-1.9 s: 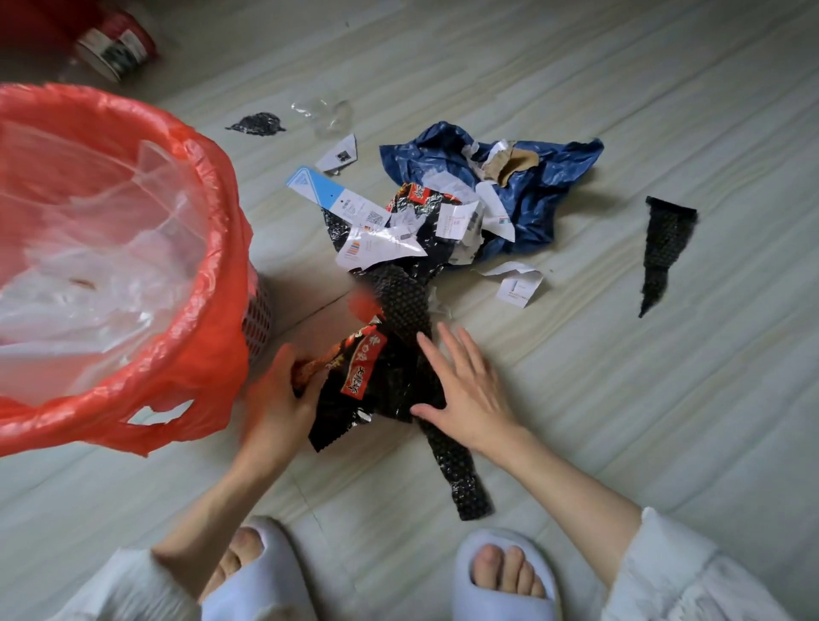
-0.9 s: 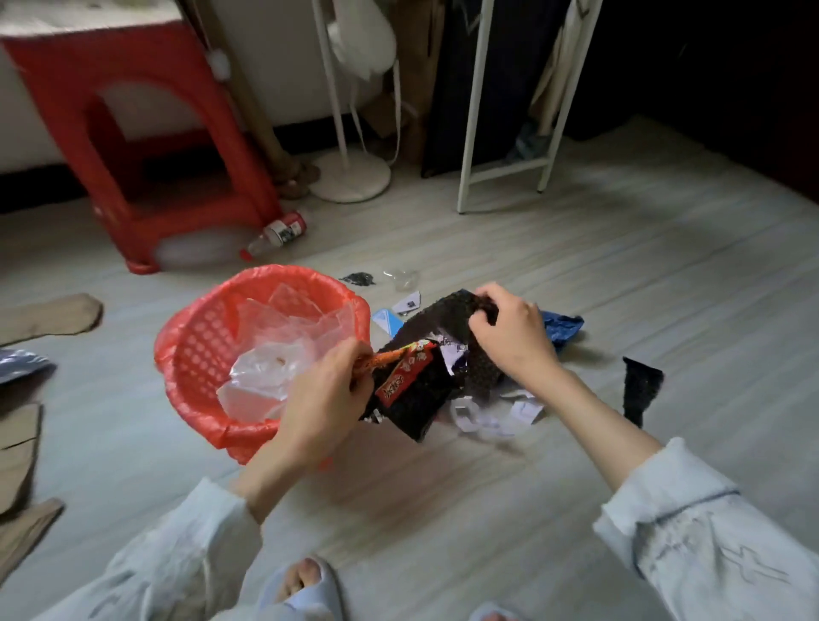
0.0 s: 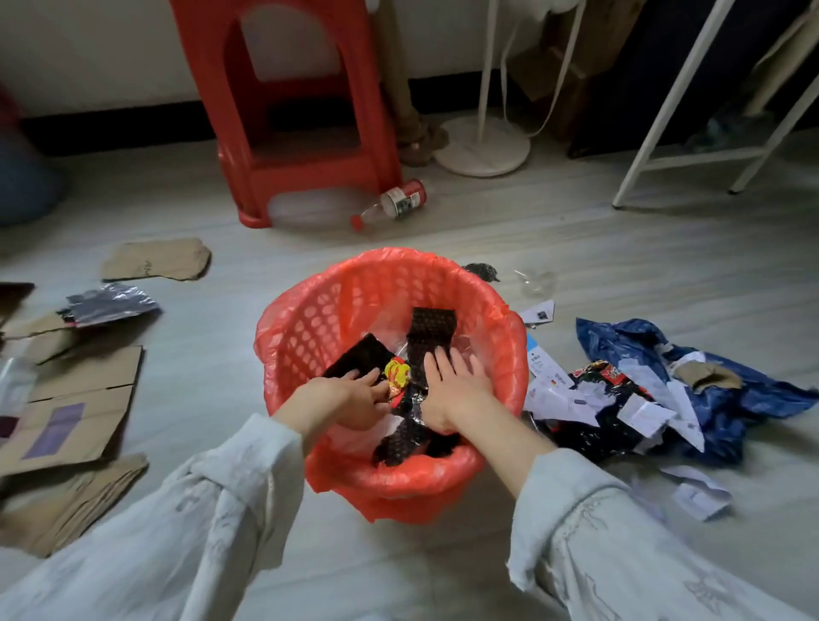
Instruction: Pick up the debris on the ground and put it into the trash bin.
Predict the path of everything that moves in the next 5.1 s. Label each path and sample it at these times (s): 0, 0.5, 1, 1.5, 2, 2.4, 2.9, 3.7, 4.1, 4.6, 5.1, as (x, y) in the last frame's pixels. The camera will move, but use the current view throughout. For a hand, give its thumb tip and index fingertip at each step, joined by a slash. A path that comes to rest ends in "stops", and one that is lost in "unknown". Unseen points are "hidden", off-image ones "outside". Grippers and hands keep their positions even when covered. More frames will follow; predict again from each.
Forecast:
long black bubble wrap strip: (425, 365) (422, 361) (441, 337) stops
black and red snack wrapper: (601, 403) (601, 403) (601, 403) (601, 403) (601, 403) (601, 403) (589, 463) (608, 525) (549, 505) (536, 514) (618, 452)
crumpled white paper strip: (697, 493) (697, 493) (697, 493) (697, 493) (697, 493) (697, 493) (640, 521) (688, 525) (660, 516) (649, 519) (666, 407)
left hand: (388, 403)/(388, 381) (387, 384)/(387, 388) (437, 373)/(455, 362) outside (585, 505)/(623, 450) (554, 514)/(582, 477) (564, 574)/(563, 527) (606, 594)/(607, 580) (557, 542)/(566, 523) (527, 563)/(544, 551) (622, 452)/(670, 432)
right hand: (432, 397)/(431, 347) (425, 385)/(422, 346) (526, 407)/(494, 351) outside (715, 519)/(722, 465) (610, 538)/(632, 519) (691, 560)/(682, 556) (712, 543)/(701, 557) (693, 533)/(680, 514) (678, 530)/(662, 512) (704, 411)/(692, 402)

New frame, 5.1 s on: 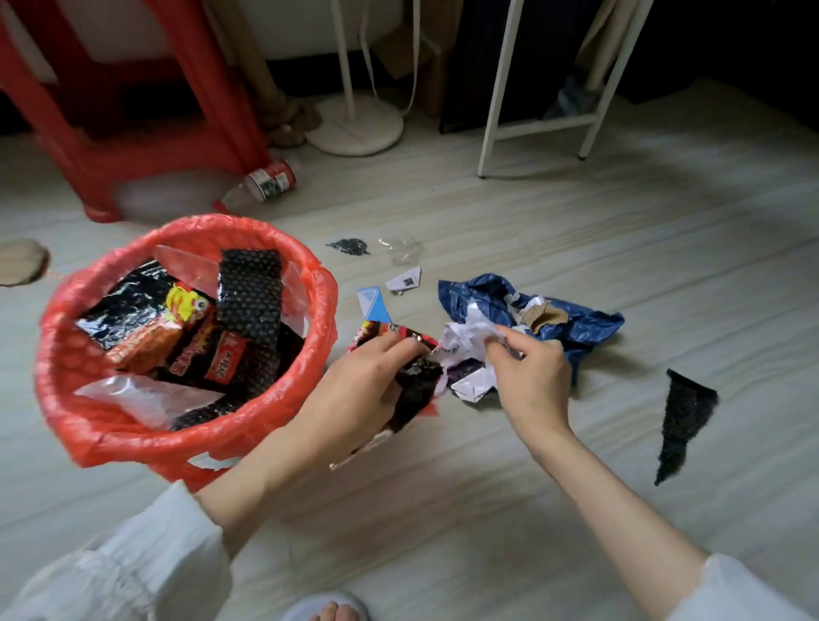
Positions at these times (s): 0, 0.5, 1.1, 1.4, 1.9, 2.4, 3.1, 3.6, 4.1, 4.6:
black and red snack wrapper: (399, 378) (174, 354) (172, 367) (126, 363) (228, 366) (178, 339) stops
crumpled white paper strip: (468, 337) (224, 273) (248, 356) (250, 342) (276, 333) stops
crumpled white tissue: (476, 338) (476, 338) (476, 338) (476, 338) (476, 338) (476, 338) (476, 338) (476, 338) (463, 387) (438, 360)
torn white label with red plastic scrap: (360, 413) (360, 413) (360, 413) (360, 413) (360, 413) (360, 413) (360, 413) (360, 413) (366, 445) (393, 371)
left hand: (398, 376)/(434, 350) (178, 328)/(174, 285) (219, 364)/(229, 330) (218, 360)/(227, 306) (280, 384)/(284, 353) (247, 370)/(266, 345) (396, 424)/(429, 393) (367, 452)/(378, 414) (367, 475)/(364, 475) (364, 398)/(377, 377)
right hand: (485, 332)/(482, 327) (226, 255)/(226, 273) (250, 367)/(265, 355) (254, 355)/(260, 345) (262, 347)/(263, 325) (278, 352)/(266, 305) (481, 411)/(471, 377) (402, 411)/(422, 367) (426, 469)/(421, 456) (455, 313)/(450, 297)

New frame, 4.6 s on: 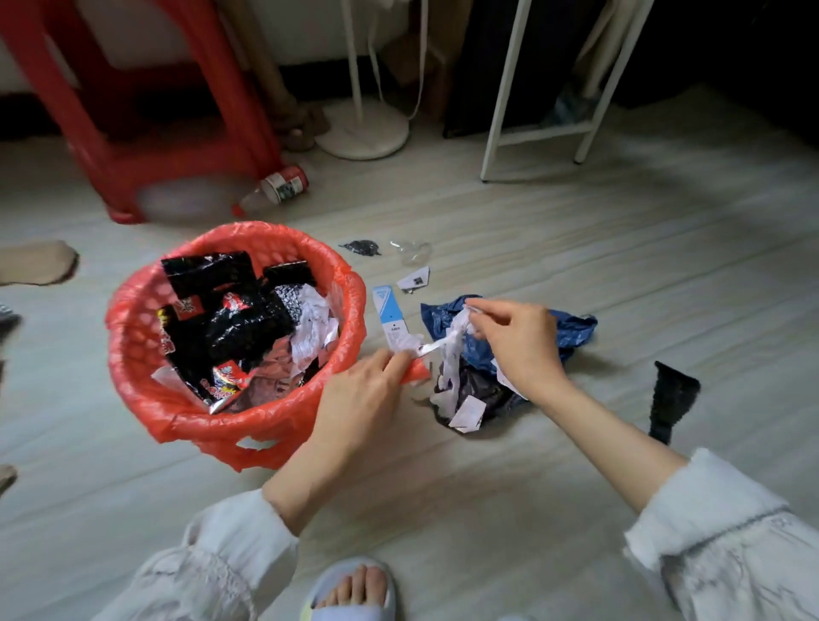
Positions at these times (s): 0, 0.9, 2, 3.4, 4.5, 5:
crumpled white tissue: (453, 352) (296, 325) stops
torn white label with red plastic scrap: (420, 361) hidden (226, 370) stops
small folded white paper scrap: (408, 343) (408, 343) (408, 343) (415, 418) (414, 383) (407, 410)
bunch of white paper and brown cardboard scraps: (527, 312) (527, 312) (527, 312) (527, 312) (482, 414) (497, 403)
blue and white card tag: (390, 316) (390, 316) (390, 316) (390, 316) (390, 316) (377, 367)
left hand: (395, 384)/(404, 367) (260, 350)/(272, 318) (407, 403)/(427, 365) (390, 446)/(400, 433) (407, 401)/(408, 381) (389, 423)/(396, 404)
right hand: (472, 310)/(467, 297) (333, 331)/(315, 298) (456, 429)/(471, 379) (489, 442)/(474, 420) (492, 414)/(487, 384) (517, 392)/(504, 380)

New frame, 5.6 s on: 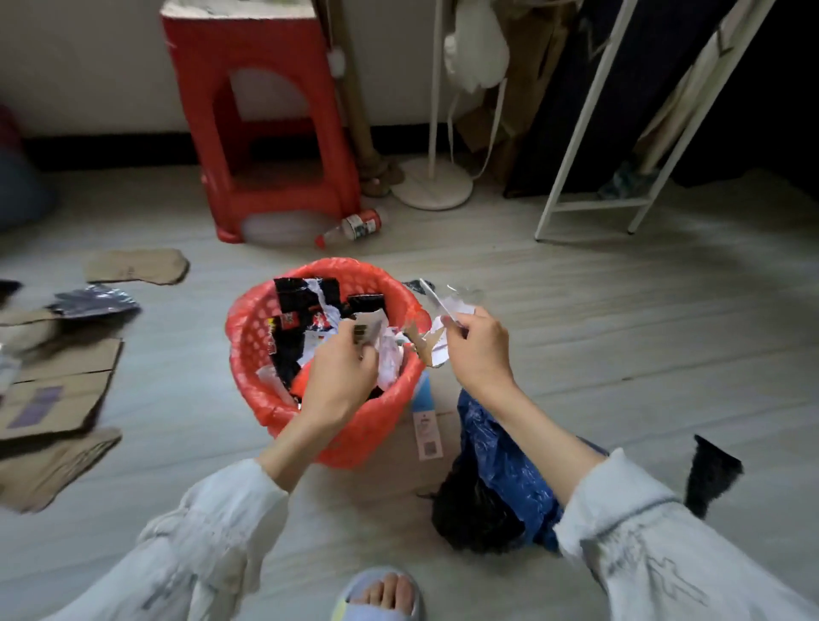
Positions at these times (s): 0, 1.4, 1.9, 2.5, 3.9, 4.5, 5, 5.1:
bunch of white paper and brown cardboard scraps: (435, 333) (365, 373) stops
blue plastic mailer bag: (505, 480) (517, 467) (507, 498) (527, 497) (358, 284) (349, 350) (344, 343) (343, 337)
left hand: (365, 340)/(369, 330) (477, 487)/(473, 491) (481, 512)/(510, 479) (508, 486)/(503, 466) (341, 309)/(357, 282) (354, 366)/(361, 341) (342, 372)/(362, 342) (325, 368)/(340, 356)
right hand: (453, 321)/(461, 349) (533, 529)/(531, 519) (539, 503)/(550, 488) (552, 498)/(540, 482) (399, 355)/(419, 309) (409, 364)/(410, 311) (403, 357)/(411, 312) (399, 353)/(410, 313)

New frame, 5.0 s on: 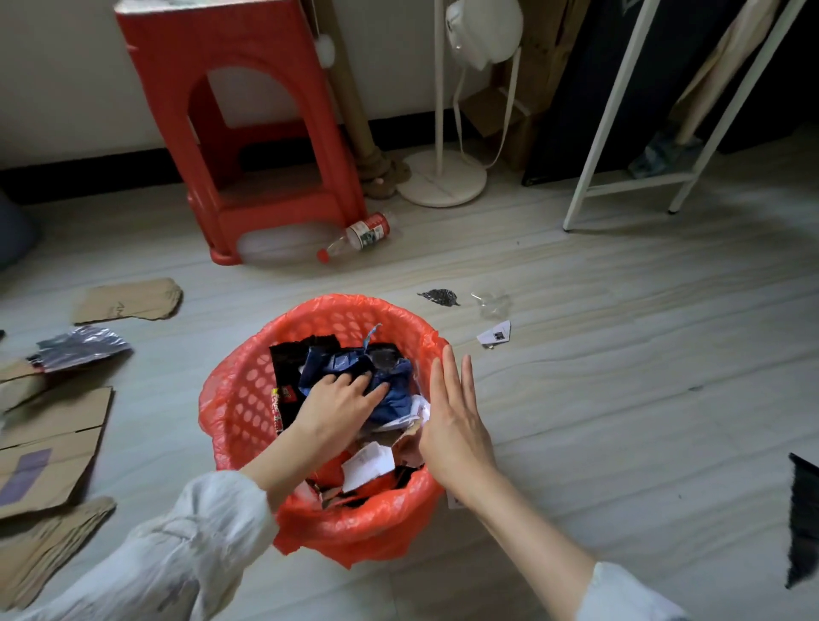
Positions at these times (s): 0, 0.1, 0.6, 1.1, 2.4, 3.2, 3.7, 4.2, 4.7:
blue plastic mailer bag: (361, 380) (359, 375) (360, 387) (343, 392) (348, 381) stops
blue and white card tag: (456, 502) (456, 502) hidden hidden (473, 427) (528, 501) (523, 498) stops
triangular black bubble wrap scrap: (805, 519) (805, 519) (805, 519) (805, 519) (805, 519) (713, 512) (688, 515) (678, 509) (681, 508)
left hand: (361, 420)/(382, 380) (341, 419)/(357, 402) (380, 407)/(391, 379) (365, 417)/(384, 386) (480, 479)/(472, 442) (518, 557)/(527, 471) (509, 532)/(514, 458) (518, 546)/(521, 464) (511, 550)/(517, 472)
right hand: (436, 405)/(441, 346) (430, 400)/(440, 348) (445, 408)/(441, 344) (426, 398)/(428, 342) (703, 536)/(715, 498) (665, 557)/(668, 522) (645, 548)/(665, 492) (641, 582)/(642, 498) (651, 546)/(653, 539)

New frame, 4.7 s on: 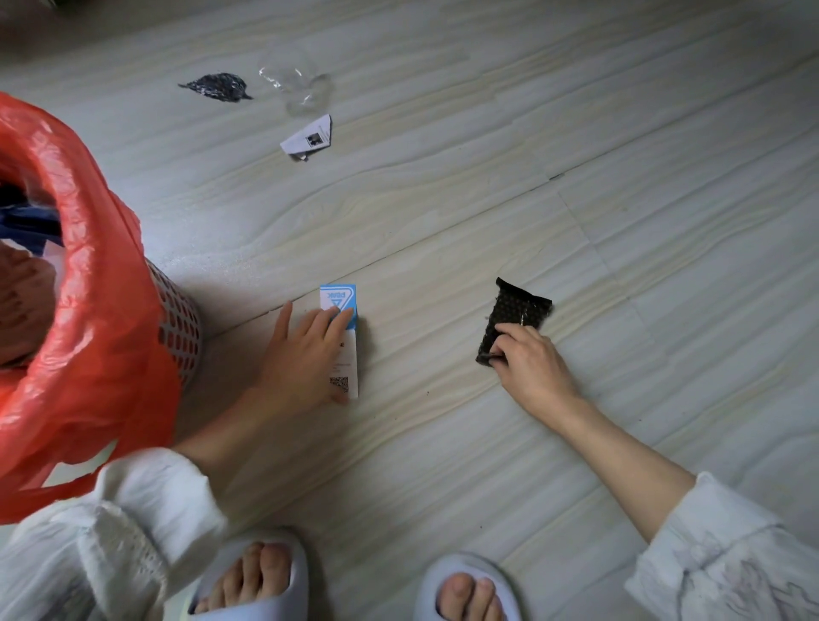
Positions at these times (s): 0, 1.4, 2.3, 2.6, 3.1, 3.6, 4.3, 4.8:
trash bin with red liner: (79, 307) (79, 307) (79, 307) (79, 307) (42, 303) outside outside outside
left hand: (344, 402)/(346, 316) outside outside outside outside outside unknown
right hand: (492, 359)/(496, 351) (91, 81)/(126, 132) outside outside outside/(36, 413) outside unknown

